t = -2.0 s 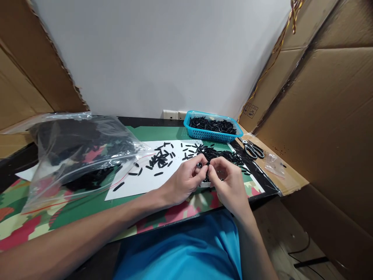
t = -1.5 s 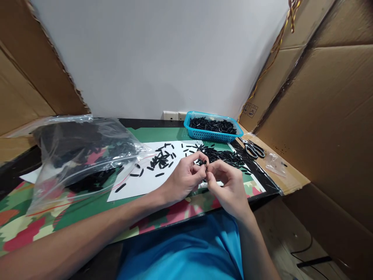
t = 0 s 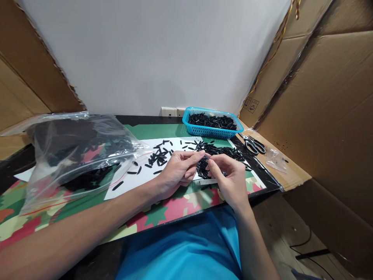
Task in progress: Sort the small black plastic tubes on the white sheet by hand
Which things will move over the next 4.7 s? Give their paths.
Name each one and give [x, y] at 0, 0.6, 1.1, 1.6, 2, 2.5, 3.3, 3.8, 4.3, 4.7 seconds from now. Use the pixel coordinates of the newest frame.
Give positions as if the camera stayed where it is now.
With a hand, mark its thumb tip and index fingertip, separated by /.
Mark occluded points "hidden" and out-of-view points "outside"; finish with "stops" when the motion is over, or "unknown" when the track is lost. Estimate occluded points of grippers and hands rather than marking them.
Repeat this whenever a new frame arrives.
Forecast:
left hand: [208, 152]/[208, 161] [209, 153]/[204, 162] [208, 153]/[202, 161] [207, 155]/[203, 163] [201, 150]/[206, 157] [195, 142]/[206, 149] [206, 156]/[203, 170] [209, 154]/[200, 168] [208, 154]/[199, 168] [212, 158]/[202, 165]
right hand: [208, 160]/[206, 164] [207, 161]/[206, 166] [211, 158]/[208, 169] [212, 158]/[209, 170] [213, 157]/[213, 155] [187, 179]/[185, 177] [211, 160]/[211, 163] [211, 158]/[211, 162] [211, 157]/[210, 161] [211, 159]/[208, 164]

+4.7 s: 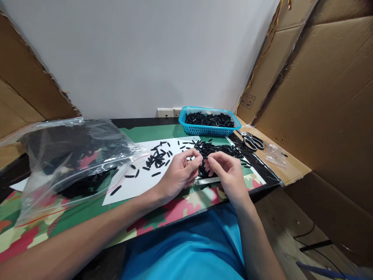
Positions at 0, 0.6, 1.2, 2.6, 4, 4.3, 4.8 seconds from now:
small black plastic tube: [205, 157] [204, 155] [194, 149] [203, 160] [204, 160] [203, 160] hidden
left hand: [208, 157]/[199, 164] [198, 151]/[200, 163] [190, 149]/[195, 161] [200, 158]/[196, 175] [204, 159]/[195, 177] [203, 158]/[193, 176] [200, 156]/[190, 176]
right hand: [208, 159]/[205, 164] [213, 156]/[211, 166] [199, 148]/[198, 156] [206, 160]/[205, 166] [208, 159]/[208, 173] [206, 162]/[205, 171] [211, 166]/[209, 178]

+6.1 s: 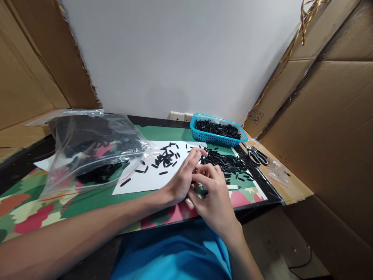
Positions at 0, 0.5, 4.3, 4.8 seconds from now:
left hand: [202, 151]/[207, 156] [203, 153]/[205, 165] [209, 163]/[201, 172] [208, 160]/[200, 171]
right hand: [190, 186]/[186, 183] [201, 175]/[197, 175] unknown

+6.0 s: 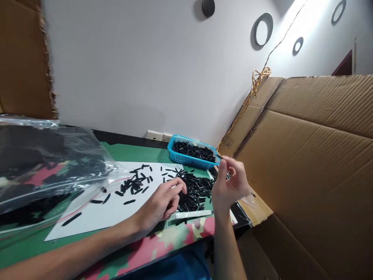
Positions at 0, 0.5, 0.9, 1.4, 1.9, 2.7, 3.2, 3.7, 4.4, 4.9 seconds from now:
left hand: [183, 184]/[184, 194] [178, 177]/[190, 187] [181, 180]/[192, 181] [185, 183]/[188, 196] [191, 193]/[186, 207] [179, 176]/[188, 182] [180, 177]/[187, 182] [192, 192]/[185, 207] [189, 188]/[185, 198] [182, 178]/[183, 188]
right hand: [220, 160]/[217, 156] [181, 201]/[175, 201] [171, 216]/[166, 218] [189, 197]/[186, 202] [199, 193]/[196, 196] [198, 183]/[194, 182] [170, 214]/[166, 220] [195, 192]/[194, 195] [191, 194]/[192, 193] [197, 190]/[196, 190]

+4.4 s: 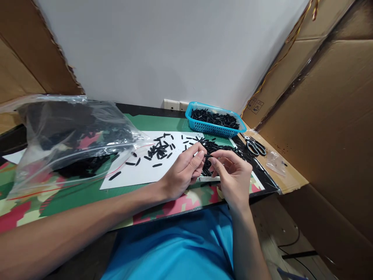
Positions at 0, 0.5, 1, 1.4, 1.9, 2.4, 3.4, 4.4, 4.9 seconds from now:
left hand: [207, 151]/[204, 162] [199, 142]/[201, 152] [199, 142]/[201, 150] [200, 145]/[201, 157] [207, 156]/[205, 166] [208, 155]/[203, 169] [198, 147]/[201, 153] [198, 142]/[207, 150] [206, 151]/[197, 165]
right hand: [210, 158]/[210, 157] [217, 154]/[215, 154] [185, 178]/[185, 179] [209, 161]/[210, 163] [213, 158]/[212, 159] [213, 155]/[210, 161] [231, 109]/[227, 124] [197, 169]/[191, 177] [212, 158]/[209, 165]

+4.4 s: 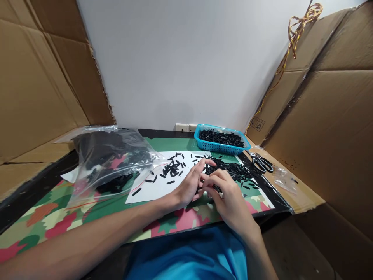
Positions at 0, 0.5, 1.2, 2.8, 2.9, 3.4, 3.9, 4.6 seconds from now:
left hand: [208, 160]/[216, 167] [215, 168]/[208, 180] [217, 170]/[213, 179] [204, 160]/[215, 167] [206, 161]/[216, 166] [207, 162]/[217, 166] [205, 161]/[216, 171] [217, 172]/[216, 176]
right hand: [208, 184]/[203, 191] [220, 174]/[218, 181] [224, 170]/[220, 178] [204, 185]/[199, 187] [202, 189]/[198, 192] [199, 196]/[194, 197] [210, 191]/[197, 191] [226, 177]/[220, 179]

